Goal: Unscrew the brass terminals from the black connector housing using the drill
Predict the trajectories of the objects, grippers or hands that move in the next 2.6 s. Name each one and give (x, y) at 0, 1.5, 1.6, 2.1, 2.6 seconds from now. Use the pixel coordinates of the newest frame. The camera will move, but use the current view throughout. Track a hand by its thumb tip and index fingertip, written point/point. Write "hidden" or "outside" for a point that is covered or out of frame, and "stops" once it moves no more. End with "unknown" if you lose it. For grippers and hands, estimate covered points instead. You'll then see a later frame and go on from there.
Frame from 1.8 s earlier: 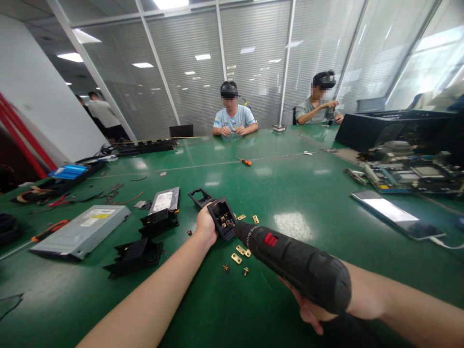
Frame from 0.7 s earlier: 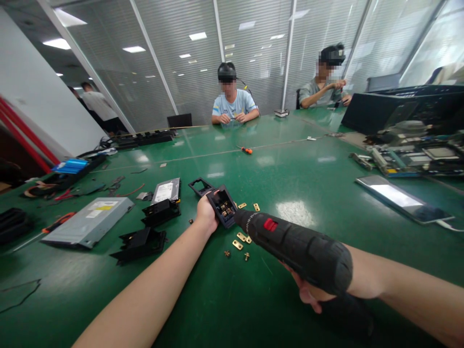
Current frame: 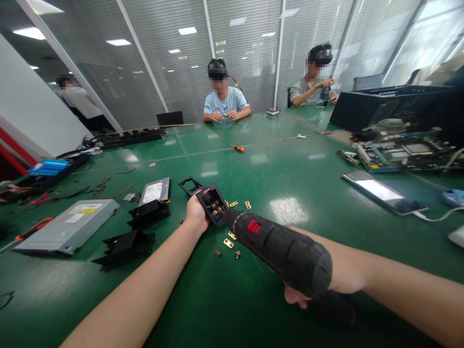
black cordless drill: (280, 250) (294, 244) (295, 244) (295, 235) (298, 235)
right hand: (292, 332)/(293, 293) (310, 322)/(288, 284) (311, 318)/(296, 288) (323, 284)/(272, 260) (328, 296)/(274, 265)

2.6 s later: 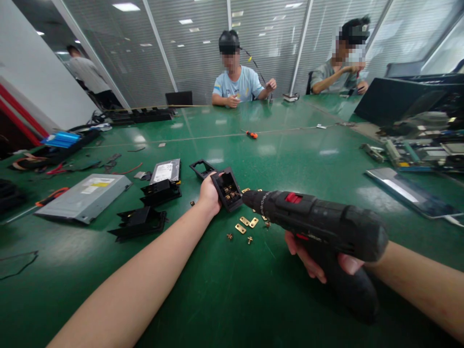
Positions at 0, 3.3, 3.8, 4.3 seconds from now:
black cordless drill: (321, 224) (313, 234) (314, 234) (315, 231)
right hand: (352, 288)/(291, 253) (338, 291)/(288, 258) (345, 291)/(290, 267) (329, 293)/(288, 258)

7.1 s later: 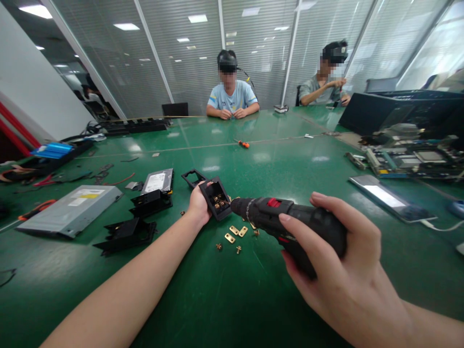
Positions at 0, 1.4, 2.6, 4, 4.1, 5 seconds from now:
black cordless drill: (287, 220) (275, 175) (273, 171) (277, 168) stops
right hand: (298, 241)/(284, 219) (276, 194)/(275, 159) (273, 184)/(289, 171) (275, 181)/(288, 171) stops

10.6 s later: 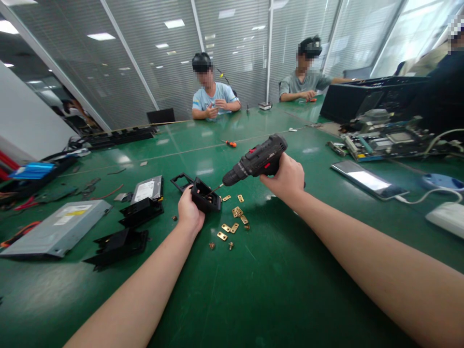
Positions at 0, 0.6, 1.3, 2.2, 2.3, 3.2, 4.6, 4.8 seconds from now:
black cordless drill: (259, 160) (259, 161) (259, 164) (262, 166) (264, 166) (266, 168) stops
left hand: (194, 186)/(197, 185) (192, 184)/(196, 186) (191, 187)/(196, 185) (184, 192)/(186, 184) (185, 192)/(186, 184) (187, 192)/(189, 187) unknown

